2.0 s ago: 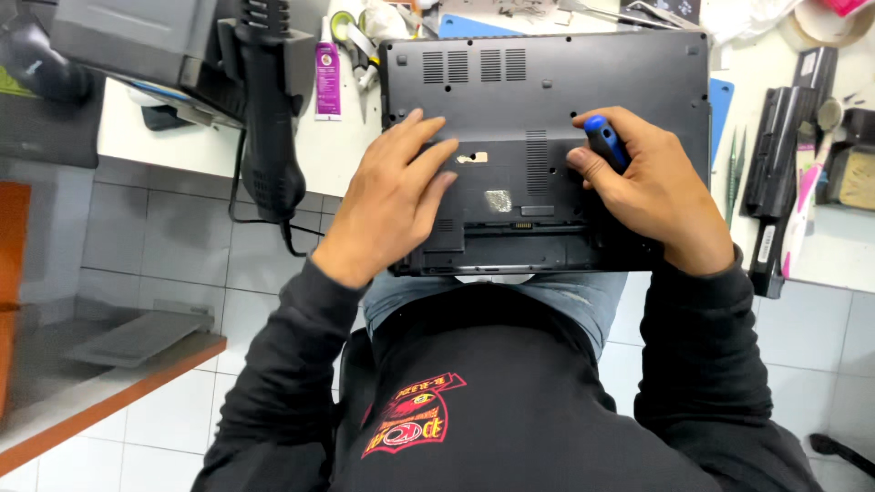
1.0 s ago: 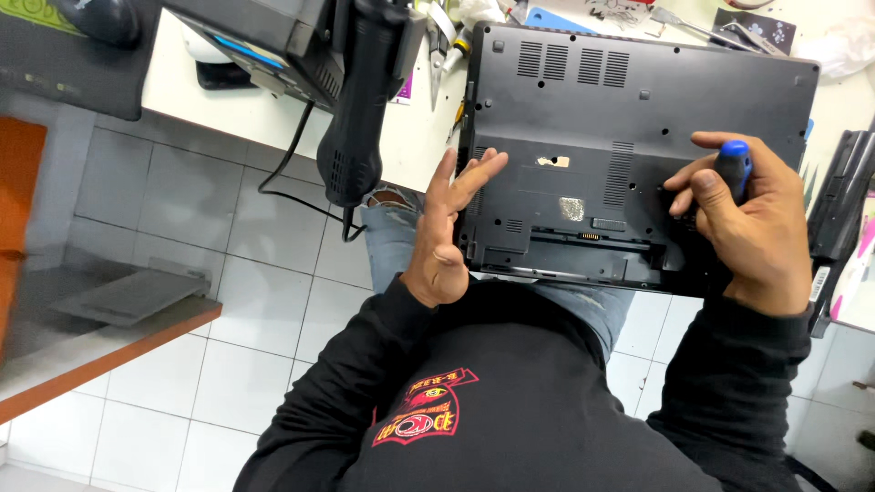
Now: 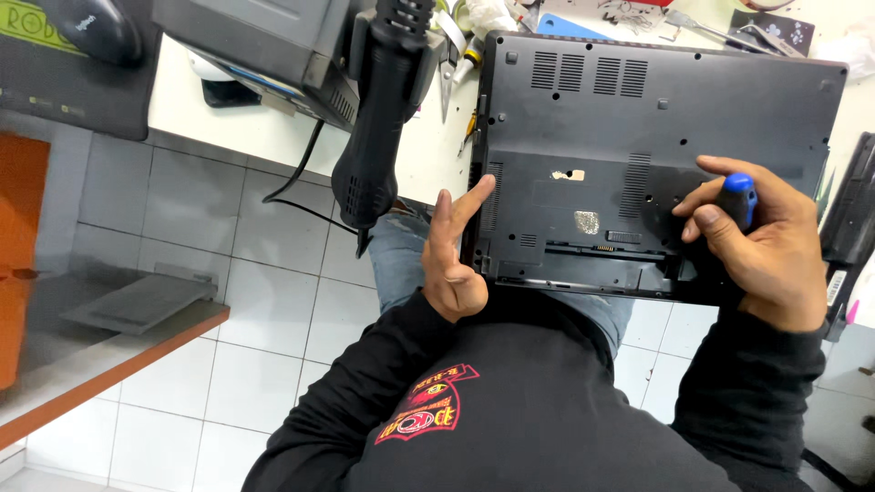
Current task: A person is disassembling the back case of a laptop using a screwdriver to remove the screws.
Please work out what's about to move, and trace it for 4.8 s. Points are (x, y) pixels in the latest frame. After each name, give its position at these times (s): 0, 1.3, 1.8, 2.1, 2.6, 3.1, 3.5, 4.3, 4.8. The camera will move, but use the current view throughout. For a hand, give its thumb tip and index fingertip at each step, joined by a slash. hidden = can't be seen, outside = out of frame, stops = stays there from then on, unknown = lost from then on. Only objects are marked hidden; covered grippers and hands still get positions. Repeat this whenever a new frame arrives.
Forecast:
blue and grey screwdriver: (737, 201) (745, 189) (739, 174) (745, 178) (771, 163) outside outside (768, 50) (745, 98)
tiny black screw: hidden hidden hidden hidden hidden hidden hidden (606, 116) (581, 167)
left hand: (454, 277)/(443, 192) (419, 270)/(433, 182) (533, 205)/(505, 139) (539, 212)/(506, 143) (545, 216)/(521, 149) (546, 216)/(533, 162) (546, 213)/(534, 169) (586, 140)/(598, 88) (586, 176)/(585, 160)
right hand: (697, 205)/(699, 166) (707, 191)/(709, 154) (700, 179)/(701, 141) (705, 176)/(707, 146) (754, 149)/(731, 137) outside outside (841, 6)/(784, 12) (816, 67)/(757, 58)

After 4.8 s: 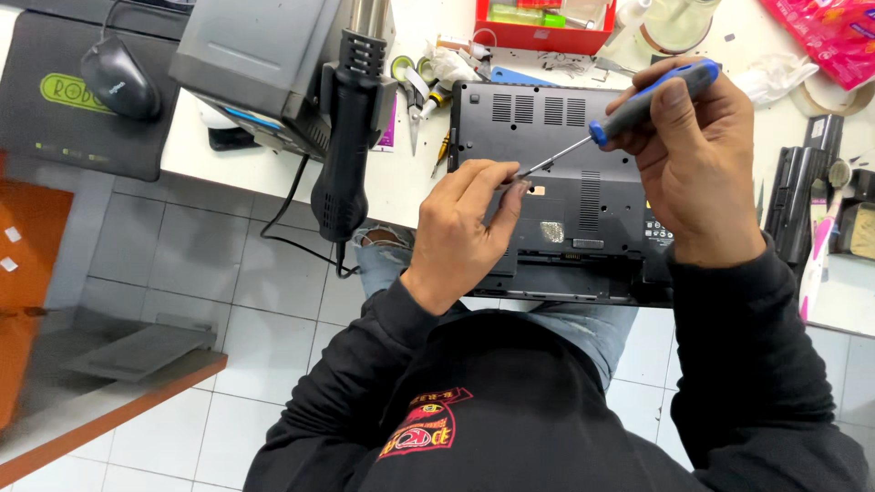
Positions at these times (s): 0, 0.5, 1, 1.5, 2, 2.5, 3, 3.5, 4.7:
blue and grey screwdriver: (633, 113) (628, 133) (610, 159) (591, 182) (500, 260) (474, 261) (454, 267) hidden hidden
tiny black screw: (515, 178) (513, 194) (499, 212) (483, 235) hidden hidden hidden hidden hidden
left hand: (520, 185)/(519, 172) (515, 199)/(514, 195) (498, 218)/(502, 211) (443, 228)/(464, 208) (401, 276)/(458, 221) (383, 278)/(443, 223) (385, 276)/(445, 222) (382, 275)/(445, 222) (377, 269)/(436, 221)
right hand: (671, 84)/(640, 84) (659, 110)/(637, 93) (605, 159)/(619, 106) (581, 187)/(619, 119) (485, 276)/(491, 225) (456, 282)/(457, 234) (442, 293)/(431, 244) (442, 300)/(395, 281) (417, 296)/(402, 285)

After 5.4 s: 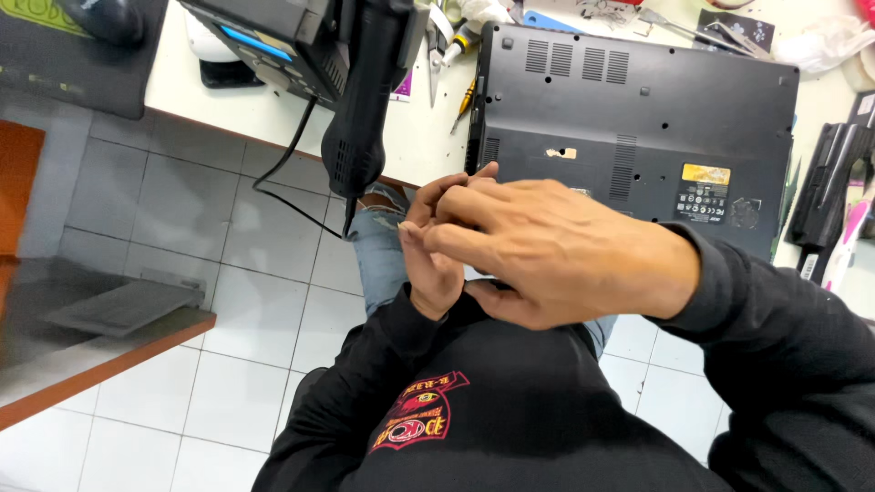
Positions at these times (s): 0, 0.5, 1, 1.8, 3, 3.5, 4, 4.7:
blue and grey screwdriver: hidden hidden hidden (497, 227) (545, 166) (574, 151) (623, 154) hidden
left hand: (401, 224)/(469, 180) (408, 225)/(464, 181) (399, 227)/(461, 181) (391, 226)/(453, 181) (461, 207)/(476, 186) (460, 188)/(462, 164) (472, 179)/(472, 145) (495, 144)/(460, 85)
right hand: (472, 283)/(445, 249) (450, 273)/(475, 244) (490, 274)/(444, 252) (487, 243)/(483, 207) (519, 185)/(519, 126) (552, 159)/(564, 106) (598, 159)/(588, 122) (521, 154)/(516, 157)

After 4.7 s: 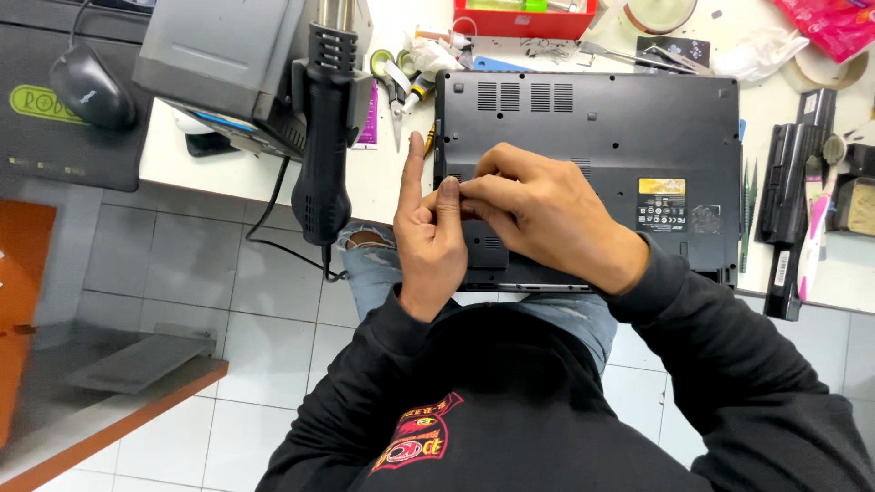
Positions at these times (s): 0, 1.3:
left hand: (450, 185)/(412, 136) (502, 224)/(473, 178)
right hand: (472, 193)/(467, 196) (660, 55)/(648, 39)

